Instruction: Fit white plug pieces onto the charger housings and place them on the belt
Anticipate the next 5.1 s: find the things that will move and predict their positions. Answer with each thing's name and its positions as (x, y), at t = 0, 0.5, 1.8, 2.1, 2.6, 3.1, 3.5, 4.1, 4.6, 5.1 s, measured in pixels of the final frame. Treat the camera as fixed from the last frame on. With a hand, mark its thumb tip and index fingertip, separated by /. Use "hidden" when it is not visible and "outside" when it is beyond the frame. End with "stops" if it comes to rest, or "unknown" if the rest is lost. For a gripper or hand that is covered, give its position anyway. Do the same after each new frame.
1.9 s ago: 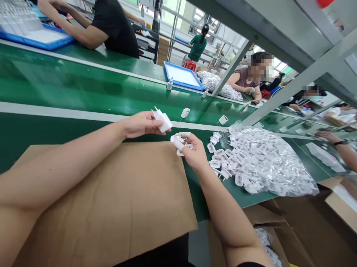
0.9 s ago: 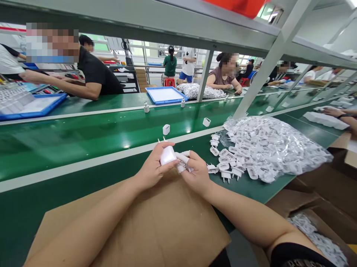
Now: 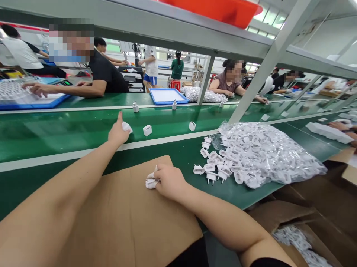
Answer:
white charger housing: (127, 128) (72, 145) (72, 145) (72, 145) (72, 145) (72, 145) (72, 145) (72, 145) (72, 145) hidden
white charger housing: (147, 131) hidden (140, 175) (137, 177) (136, 175) (124, 133) (69, 145) stops
white charger housing: (192, 126) (192, 126) (192, 126) (192, 126) (192, 126) (192, 126) (138, 138) (149, 175) (147, 175) (144, 177)
handful of white plug pieces: (152, 181) (165, 158) (157, 172) (157, 172) (161, 169) (165, 159) (160, 161) (167, 155) (159, 169) (160, 171)
right hand: (158, 183)/(152, 184) (160, 157)/(162, 157) (159, 172)/(153, 170) (162, 172)/(154, 173) (155, 167)/(156, 161) (163, 160)/(165, 152) (155, 163)/(156, 152) (164, 156)/(166, 151) (160, 168)/(154, 166) (163, 171)/(158, 171)

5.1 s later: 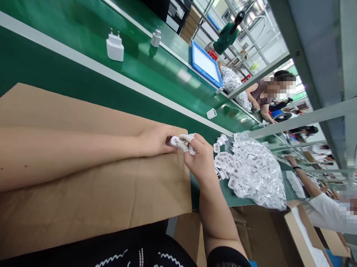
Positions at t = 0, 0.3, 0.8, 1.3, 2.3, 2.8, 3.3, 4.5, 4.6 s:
white charger housing: (171, 141) (185, 147) (188, 112) (166, 74) hidden hidden hidden hidden hidden
white charger housing: (211, 113) (211, 113) (211, 113) (211, 113) (187, 139) (177, 142) (165, 141) (179, 147) (182, 149)
handful of white plug pieces: (182, 142) (182, 142) (208, 160) (197, 144) (203, 140) (194, 142) (178, 143) (182, 145) (183, 149)
left hand: (180, 150)/(176, 146) (181, 150)/(176, 141) (179, 116)/(170, 111) (174, 79)/(163, 60) (181, 145)/(176, 137) (177, 150)/(176, 145) (178, 150)/(171, 148) (175, 149)/(167, 143) (176, 150)/(166, 144)
right hand: (185, 145)/(180, 141) (186, 148)/(181, 150) (207, 155)/(214, 140) (196, 146)/(200, 143) (202, 141)/(196, 132) (187, 141)/(189, 131) (181, 143)/(175, 137) (177, 149)/(175, 136) (179, 149)/(184, 133)

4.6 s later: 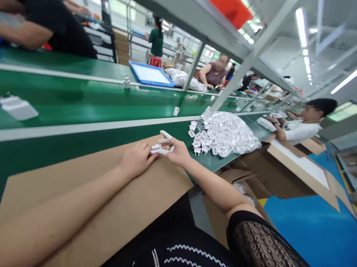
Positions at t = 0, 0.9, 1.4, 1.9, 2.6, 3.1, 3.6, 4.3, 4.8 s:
white charger housing: (155, 149) (162, 142) (152, 122) (125, 100) (109, 100) stops
white charger housing: (176, 111) (176, 111) (176, 111) (176, 111) (151, 108) (148, 143) (139, 147) (141, 147) (138, 148)
handful of white plug pieces: hidden (199, 136) (190, 123) (184, 129) (171, 136) (168, 145) (171, 136) (156, 134) (149, 135)
left hand: (160, 153)/(152, 153) (159, 150)/(155, 144) (149, 133)/(143, 131) (122, 110)/(114, 106) (147, 115)/(145, 114) (147, 155)/(146, 149) (151, 157)/(139, 147) (145, 150)/(140, 135) (143, 136)/(138, 136)
right hand: (162, 151)/(159, 138) (198, 139)/(198, 138) (189, 116)/(186, 115) (182, 121)/(178, 122) (170, 137)/(166, 129) (165, 150)/(161, 146) (162, 140)/(167, 140) (153, 139)/(150, 135) (145, 142)/(146, 135)

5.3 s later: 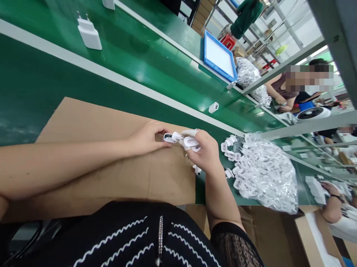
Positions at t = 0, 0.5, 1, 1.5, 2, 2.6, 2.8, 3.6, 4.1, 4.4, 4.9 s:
white charger housing: (168, 138) (162, 137) (165, 138) (174, 127) (167, 76) outside stops
white charger housing: (214, 108) (214, 108) (214, 108) (214, 108) (214, 108) (204, 109) (204, 139) (179, 138) (175, 138) (181, 141) (195, 132)
handful of white plug pieces: (187, 141) (180, 139) (175, 140) (200, 134) (194, 138) (202, 137) (201, 137) (189, 143) (189, 143) (188, 143) (207, 149)
left hand: (173, 146)/(171, 135) (174, 143)/(174, 139) (171, 142)/(170, 140) (175, 131)/(169, 128) (167, 83)/(162, 71) (187, 112)/(187, 103) (185, 137)/(179, 128) (184, 146)/(179, 143) (184, 145)/(179, 144) (184, 145)/(181, 138) (184, 134)/(176, 130)
right hand: (185, 142)/(182, 135) (181, 141)/(175, 133) (176, 144)/(172, 140) (187, 136)/(191, 126) (194, 142)/(193, 132) (196, 140)/(200, 129) (198, 137)/(196, 131) (186, 143)/(185, 141) (187, 142)/(184, 140) (188, 145)/(186, 144) (194, 148)/(191, 136)

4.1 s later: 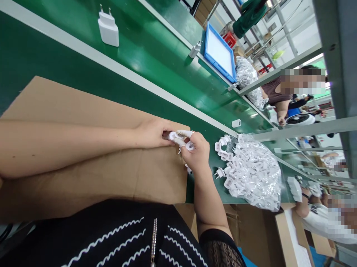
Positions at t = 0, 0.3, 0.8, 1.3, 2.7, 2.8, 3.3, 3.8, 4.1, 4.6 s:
white charger housing: (168, 136) (175, 139) (190, 129) (171, 67) (130, 30) stops
handful of white plug pieces: (183, 141) (182, 140) (201, 148) (187, 138) (184, 127) (187, 127) (188, 133) (183, 132) (184, 133) (187, 133)
white two-pin plug piece: (184, 149) (184, 149) (184, 149) (185, 139) hidden hidden hidden hidden hidden hidden
left hand: (178, 142)/(173, 141) (178, 143)/(175, 135) (178, 131)/(170, 126) (163, 75)/(160, 70) (178, 128)/(175, 128) (178, 125)/(175, 127) (178, 133)/(175, 132) (177, 130)/(178, 131) (179, 131)/(181, 132) (180, 129)/(181, 127)
right hand: (181, 140)/(179, 138) (182, 143)/(180, 141) (188, 147)/(185, 133) (185, 144)/(186, 132) (178, 126)/(181, 123) (185, 127)/(187, 123) (189, 137)/(189, 124) (185, 138)/(183, 130) (184, 138)/(184, 131) (188, 137)/(185, 130)

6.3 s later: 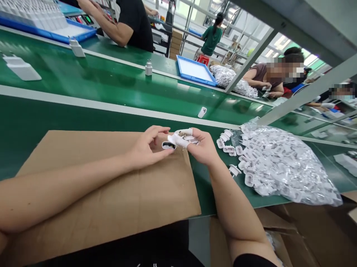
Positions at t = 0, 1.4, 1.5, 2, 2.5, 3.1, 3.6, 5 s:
white charger housing: (168, 146) (146, 143) (146, 144) (146, 145) (154, 146) (151, 126) (128, 90) (87, 86)
white charger housing: (202, 112) (202, 112) (202, 112) (202, 112) (202, 112) (202, 112) (202, 112) (162, 146)
handful of white plug pieces: (181, 139) (174, 144) (175, 144) (175, 143) (178, 141) (186, 139) (183, 138) (174, 146)
left hand: (173, 150)/(172, 132) (172, 150)/(173, 148) (172, 150)/(174, 147) (172, 150)/(172, 150) (174, 151)/(172, 148) (162, 128)/(161, 124) (142, 93)/(127, 80) (174, 154)/(174, 150)
right hand: (176, 141)/(175, 135) (179, 146)/(171, 145) (179, 146)/(171, 144) (179, 146)/(172, 144) (180, 147)/(172, 142) (181, 140)/(179, 132) (178, 139)/(178, 133) (177, 149)/(171, 146)

